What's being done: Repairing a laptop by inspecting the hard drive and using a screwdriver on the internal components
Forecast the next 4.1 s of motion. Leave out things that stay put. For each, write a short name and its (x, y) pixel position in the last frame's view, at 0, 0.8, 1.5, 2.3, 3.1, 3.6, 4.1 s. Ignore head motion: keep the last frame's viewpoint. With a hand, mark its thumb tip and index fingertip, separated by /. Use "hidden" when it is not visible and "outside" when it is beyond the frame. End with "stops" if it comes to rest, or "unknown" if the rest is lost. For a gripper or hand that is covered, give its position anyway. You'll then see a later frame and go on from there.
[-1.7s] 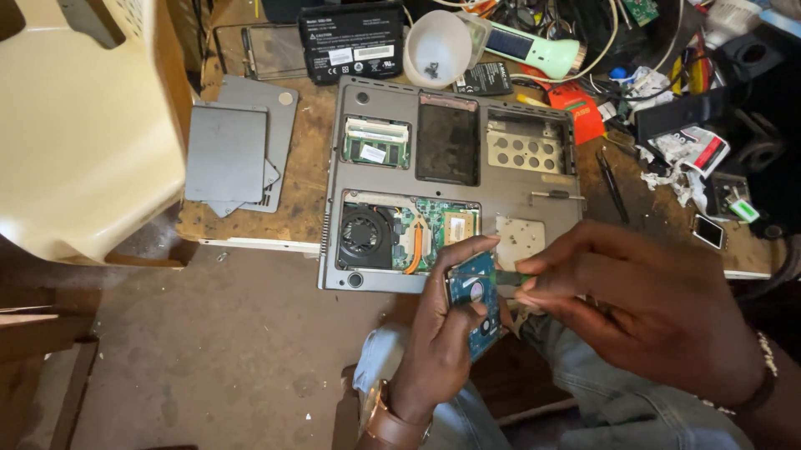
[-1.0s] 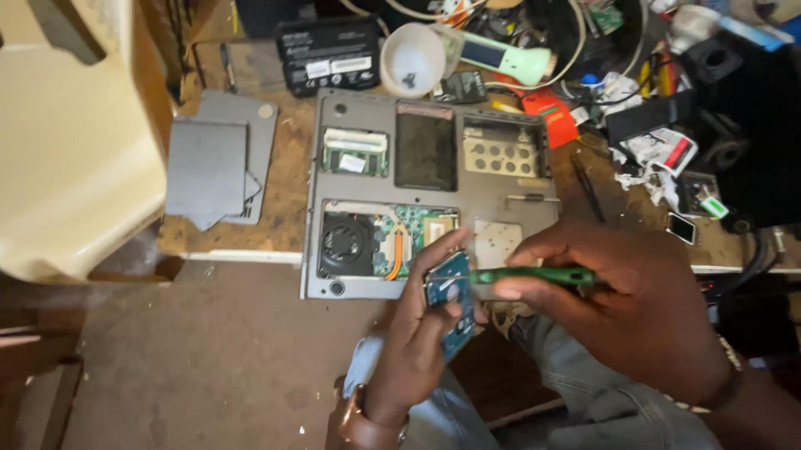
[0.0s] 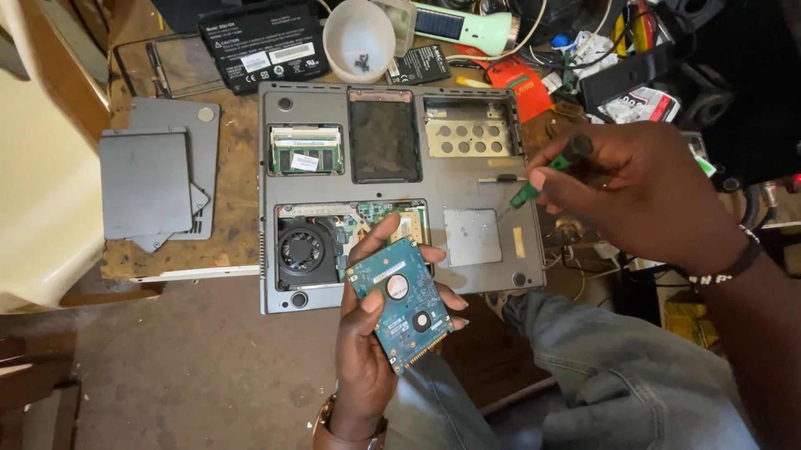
green-handled screwdriver: (542, 179) (526, 198) (559, 182) (544, 216) (530, 220) (503, 274) (514, 260)
left hand: (377, 290)/(395, 218) (382, 295)/(398, 223) (418, 303)/(410, 231) (418, 306)/(431, 234) (420, 307)/(430, 231) (420, 309)/(419, 227) (424, 308)/(424, 235)
right hand: (533, 179)/(534, 184) (514, 207)/(509, 198) (552, 178)/(540, 171) (559, 215)/(527, 196) (539, 235)/(516, 200) (504, 304)/(480, 272) (508, 277)/(514, 250)

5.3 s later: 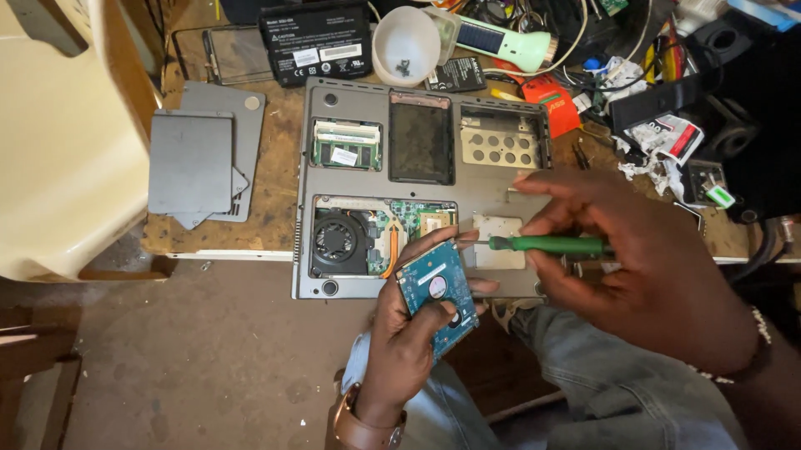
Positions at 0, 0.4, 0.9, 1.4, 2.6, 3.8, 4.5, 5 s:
green-handled screwdriver: (544, 245) (538, 250) (538, 252) (538, 252) (533, 254) (581, 195) (577, 196) (575, 204)
left hand: (451, 307)/(457, 230) (451, 309)/(458, 232) (451, 307)/(458, 233) (448, 309)/(459, 235) (449, 309)/(456, 237) (445, 302)/(445, 231) (355, 275)/(436, 227) (369, 274)/(437, 226)
right hand: (532, 265)/(521, 184) (530, 270)/(521, 212) (534, 268)/(515, 239) (531, 263)/(520, 245) (523, 270)/(495, 252) (577, 214)/(558, 177) (562, 198)/(574, 187) (559, 210)/(568, 201)

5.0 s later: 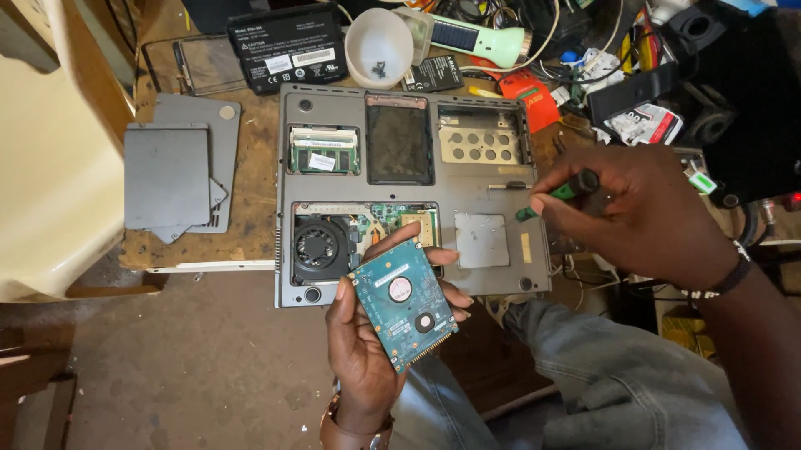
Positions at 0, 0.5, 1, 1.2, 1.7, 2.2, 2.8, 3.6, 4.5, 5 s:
hard drive with blue circuit board: (403, 304) (403, 304) (404, 304) (404, 303) (409, 290) (421, 290) (427, 284) (428, 277) stops
green-handled screwdriver: (551, 199) (543, 207) (544, 206) (545, 205) (580, 186) (569, 247) (539, 283) (524, 296) (514, 302) (514, 302)
left hand: (344, 281)/(414, 228) (346, 280)/(415, 227) (350, 279)/(419, 227) (349, 278)/(417, 229) (354, 272)/(413, 211) (376, 278)/(431, 217) (380, 270)/(432, 215) (381, 273)/(448, 229) (395, 283)/(453, 237) (413, 304)/(448, 239)
right hand: (535, 206)/(544, 196) (529, 215)/(534, 211) (529, 212)/(533, 209) (532, 214)/(534, 205) (567, 181)/(563, 175) (567, 255)/(548, 235) (529, 287)/(511, 268) (513, 306)/(491, 286) (498, 318)/(479, 297) (493, 318)/(476, 301)

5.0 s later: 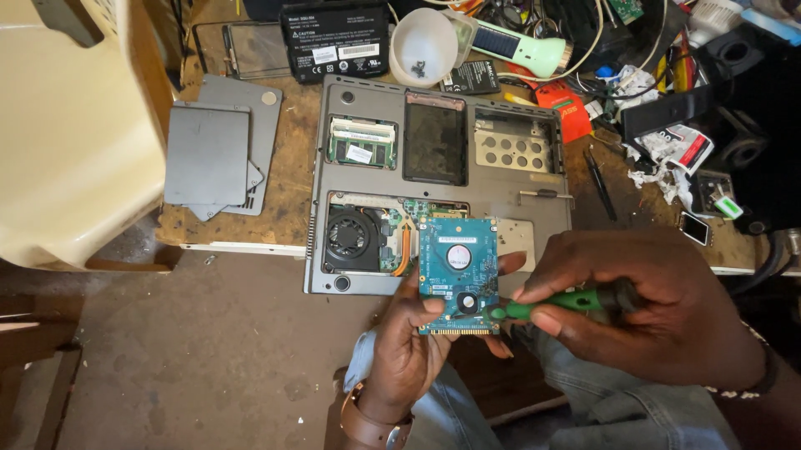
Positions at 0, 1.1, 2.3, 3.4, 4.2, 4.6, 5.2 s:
hard drive with blue circuit board: (458, 275) (455, 274) (418, 254) (414, 251) stops
green-handled screwdriver: (553, 304) (549, 306) (504, 310) (506, 300) (500, 305) (496, 307) (503, 289)
left hand: (444, 299)/(479, 240) (440, 297)/(475, 239) (382, 266)/(442, 225) (377, 259)/(435, 223) (377, 259)/(435, 223) (374, 257)/(441, 223) (375, 259)/(434, 223)
right hand: (530, 318)/(515, 300) (529, 322)/(515, 301) (484, 332)/(473, 285) (479, 312)/(473, 285) (472, 335)/(454, 285) (461, 336)/(440, 283) (468, 305)/(472, 279)

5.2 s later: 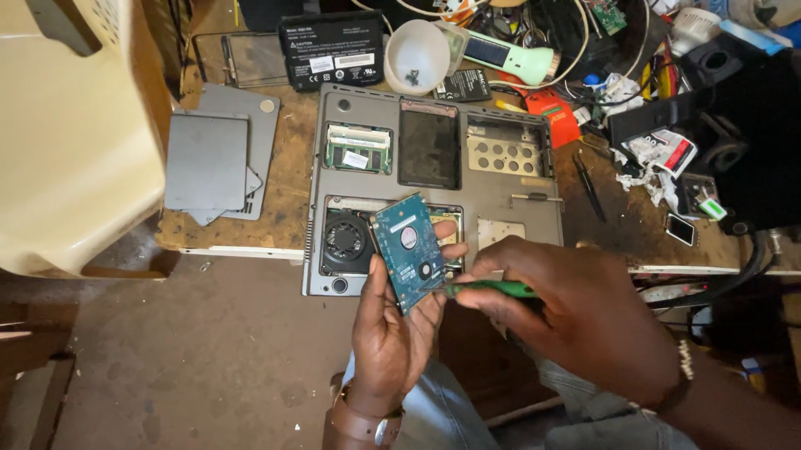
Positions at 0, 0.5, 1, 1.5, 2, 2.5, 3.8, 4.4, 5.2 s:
hard drive with blue circuit board: (408, 252) (409, 254) (411, 258) (412, 260) (410, 260) (426, 266) (445, 274) stops
green-handled screwdriver: (499, 289) (583, 207) (572, 205) (568, 207) (569, 205) (591, 226) (520, 277) (515, 275) (531, 299)
left hand: (376, 261)/(432, 226) (371, 260)/(430, 224) (372, 263)/(428, 225) (373, 264)/(427, 225) (373, 264)/(426, 225) (382, 263)/(452, 226) (403, 269)/(447, 216) (399, 267)/(444, 216) (416, 269)/(414, 205)
right hand: (466, 305)/(469, 280) (571, 204)/(572, 212) (565, 208)/(566, 193) (561, 206)/(558, 199) (562, 207)/(558, 195) (599, 220)/(579, 213) (522, 291)/(498, 279) (514, 289)/(494, 278) (541, 320)/(516, 298)

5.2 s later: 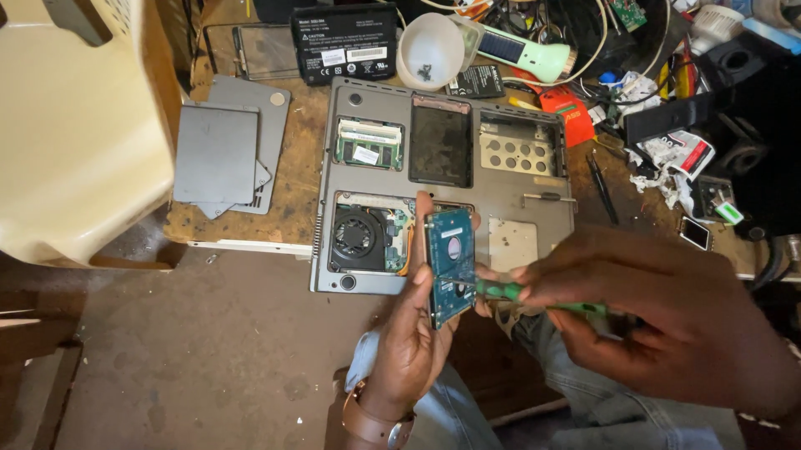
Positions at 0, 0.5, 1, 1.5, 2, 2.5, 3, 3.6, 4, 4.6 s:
green-handled screwdriver: (541, 297) (547, 286) (543, 284) (539, 283) (534, 279) (536, 283) (528, 283) (534, 284) (604, 211) (591, 209)
left hand: (423, 265)/(422, 200) (469, 296)/(432, 204) (464, 296)/(427, 204) (458, 302)/(420, 203) (455, 298)/(421, 207) (458, 303)/(424, 207) (457, 299)/(420, 209) (458, 296)/(415, 212) (451, 291)/(401, 201) (448, 288)/(409, 203)
right hand: (550, 320)/(525, 297) (550, 308)/(532, 253) (537, 296)/(530, 261) (533, 289)/(522, 252) (520, 310)/(515, 251) (517, 299)/(524, 265) (516, 303)/(509, 288) (516, 308)/(521, 277) (595, 228)/(588, 203) (584, 210)/(587, 206)

